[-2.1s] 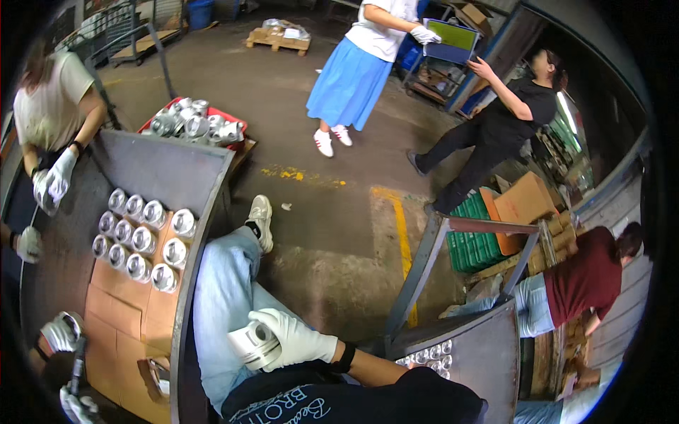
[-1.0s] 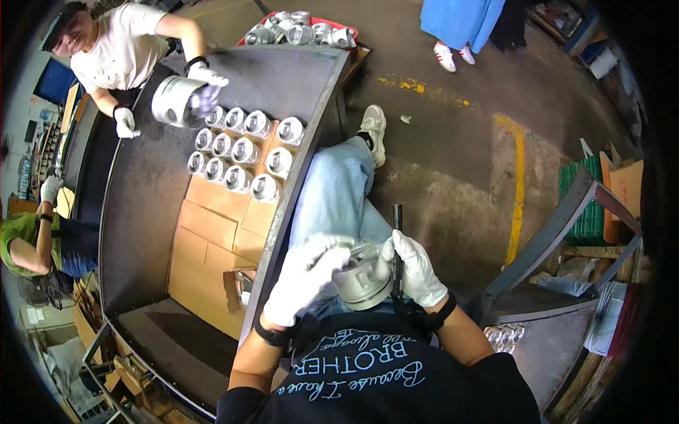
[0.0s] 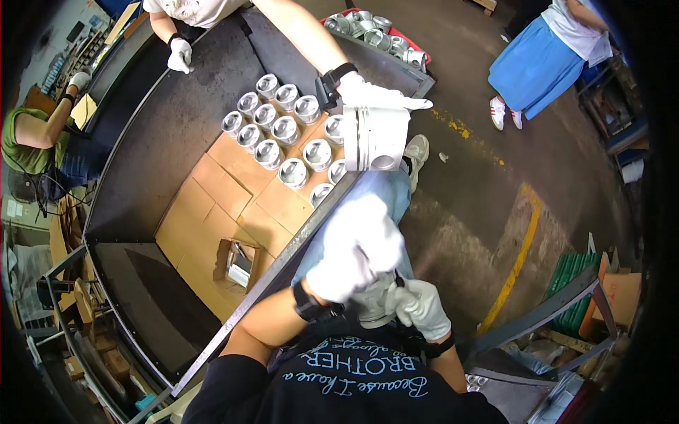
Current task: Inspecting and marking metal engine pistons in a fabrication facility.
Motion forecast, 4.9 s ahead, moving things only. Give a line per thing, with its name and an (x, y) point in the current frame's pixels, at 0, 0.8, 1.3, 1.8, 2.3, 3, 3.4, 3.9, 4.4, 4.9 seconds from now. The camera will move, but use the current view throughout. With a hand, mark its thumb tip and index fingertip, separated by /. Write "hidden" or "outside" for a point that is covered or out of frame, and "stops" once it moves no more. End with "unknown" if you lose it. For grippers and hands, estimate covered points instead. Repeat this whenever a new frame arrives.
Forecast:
silver metal piston: (373, 302) (375, 293) (375, 292) (365, 274) (357, 268) (385, 259) (404, 236) (428, 176) outside outside
black marker pen: (400, 282) (365, 161) (418, 216) (422, 319) (428, 295) (486, 268) (457, 288) (518, 223) (503, 206) (483, 195)
left hand: (349, 191)/(355, 240) (361, 307)/(355, 298) (362, 298)/(360, 296) (345, 267)/(341, 278) (339, 267)/(341, 274) (345, 249)/(352, 255) (383, 227)/(378, 230) (404, 147)/(398, 144) outside outside
right hand: (398, 290)/(393, 305) (361, 186)/(367, 184) (419, 240)/(415, 238) (422, 333)/(433, 310) (423, 307)/(430, 284) (475, 277)/(492, 253) (463, 302)/(477, 275) (504, 238)/(526, 213) (496, 209)/(505, 194) (481, 201)/(488, 188)

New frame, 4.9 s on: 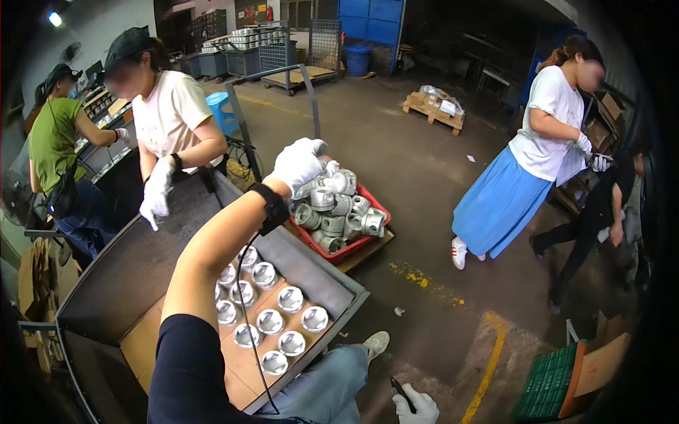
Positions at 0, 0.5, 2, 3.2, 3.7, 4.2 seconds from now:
black marker pen: (403, 394) (340, 399) (131, 367) hidden hidden hidden
left hand: (324, 161)/(322, 147) (242, 280)/(271, 292) (138, 374)/(145, 376) (232, 402)/(238, 388) (240, 390)/(241, 379) (269, 359)/(266, 355)
right hand: (400, 399)/(409, 388) (348, 413)/(354, 405) (254, 417)/(244, 398) (293, 308)/(302, 266) (289, 332)/(289, 330) (271, 341)/(280, 335)

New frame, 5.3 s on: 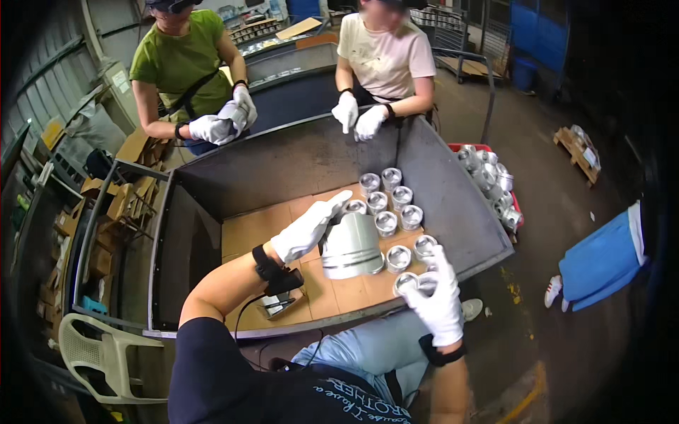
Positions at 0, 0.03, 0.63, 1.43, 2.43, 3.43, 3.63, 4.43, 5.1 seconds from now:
silver metal piston: (350, 247) (354, 253) (447, 338) (441, 333) (435, 338) (319, 218) (311, 224) (329, 227) (351, 249)
left hand: (346, 197)/(358, 202) (351, 200)/(365, 208) (487, 311)/(477, 315) (434, 284)/(445, 305) (470, 319)/(446, 327) (325, 203)/(327, 207) (307, 202)/(313, 206) (314, 206)/(324, 207) (336, 218)/(348, 223)
right hand: (405, 290)/(433, 252) (398, 299)/(432, 257) (453, 345)/(473, 322) (438, 350)/(423, 323) (438, 349)/(447, 327) (393, 283)/(397, 263) (396, 283)/(397, 269) (404, 287)/(401, 272) (382, 285)/(409, 247)

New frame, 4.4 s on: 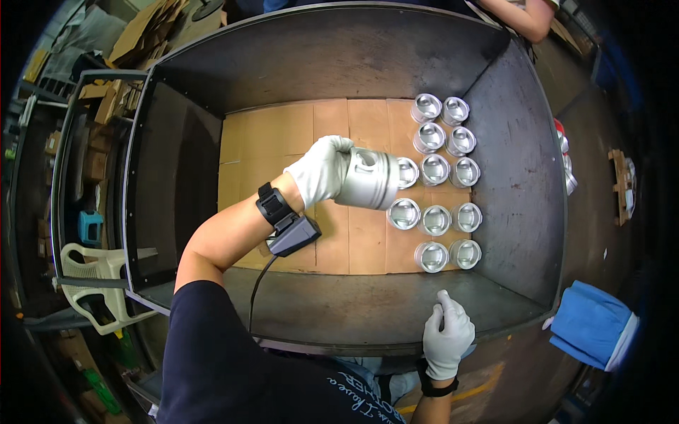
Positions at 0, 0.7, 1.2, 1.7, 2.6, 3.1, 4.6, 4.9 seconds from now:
silver metal piston: (368, 178) (394, 224) (418, 296) (402, 288) (556, 388) (533, 402) (466, 419) (407, 400)
left hand: (355, 146)/(370, 151) (387, 187)/(403, 199) (423, 250)/(435, 258) (408, 239)/(420, 249) (549, 371)/(567, 360) (527, 402)/(552, 362) (296, 217)/(294, 215) (293, 236)/(292, 233)
right hand: (439, 309)/(445, 294) (417, 307)/(471, 276) (395, 321)/(461, 274) (386, 312)/(459, 249) (494, 403)/(559, 419) (478, 419)/outside outside (421, 405)/(414, 399)

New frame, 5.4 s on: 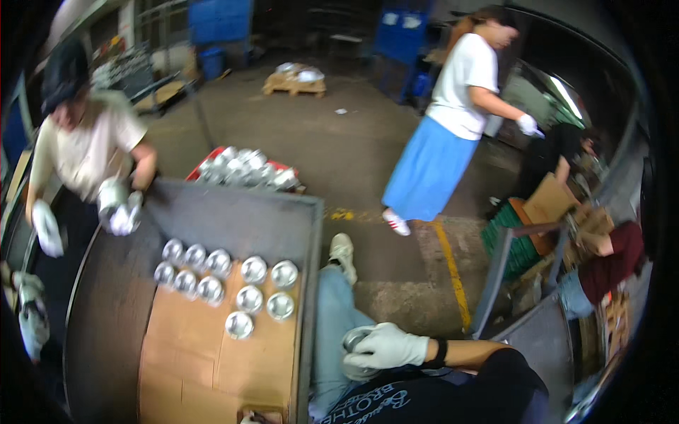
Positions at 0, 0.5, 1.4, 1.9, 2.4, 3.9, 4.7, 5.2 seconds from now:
black marker pen: hidden hidden (304, 305) (311, 294) (380, 331) (359, 343) (297, 308) (229, 344)
silver metal piston: (362, 353) (375, 373) (338, 343) (366, 348) (325, 313) (246, 338) (221, 418) outside
left hand: (251, 421)/(247, 416) (226, 394)/(231, 382) (314, 346)/(315, 338) (329, 340)/(358, 330) (335, 321)/(337, 300) (298, 345)/(291, 329) (253, 407)/(239, 401) outside
right hand: (350, 360)/(359, 354) (345, 365)/(336, 328) (378, 283)/(360, 292) (387, 279)/(366, 286) (397, 346)/(397, 339) (383, 351)/(381, 349) (277, 339)/(281, 347) (212, 352)/(194, 336)

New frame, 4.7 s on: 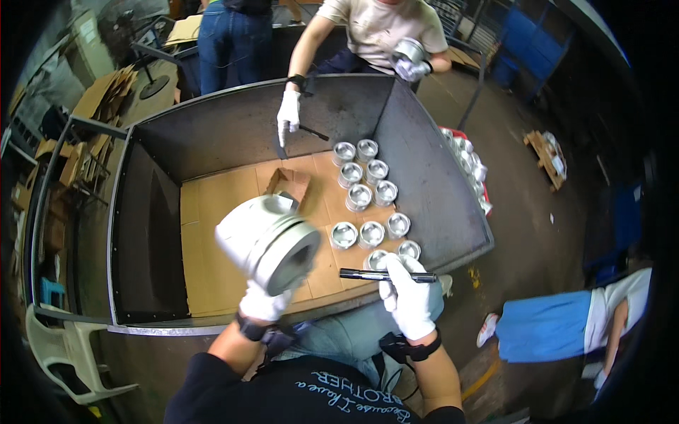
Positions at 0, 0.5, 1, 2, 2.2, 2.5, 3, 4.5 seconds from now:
black marker pen: (387, 276) (325, 233) (273, 195) stops
silver metal piston: (269, 244) (189, 265) (307, 262) (483, 224) (476, 210) (481, 192) (475, 187) (475, 187)
left hand: (297, 268)/(296, 255) (218, 274)/(209, 253) (296, 239)/(321, 232) (384, 312)/(387, 285) (385, 308)/(389, 285) (373, 310)/(382, 291) (371, 307)/(371, 298) (375, 260)/(372, 268)
right hand: (387, 261)/(379, 268) (333, 215)/(334, 196) (396, 260)/(389, 235) (481, 225)/(479, 222) (474, 212)/(473, 208) (477, 202)/(485, 197) (460, 219)/(460, 217) (427, 254)/(430, 244)

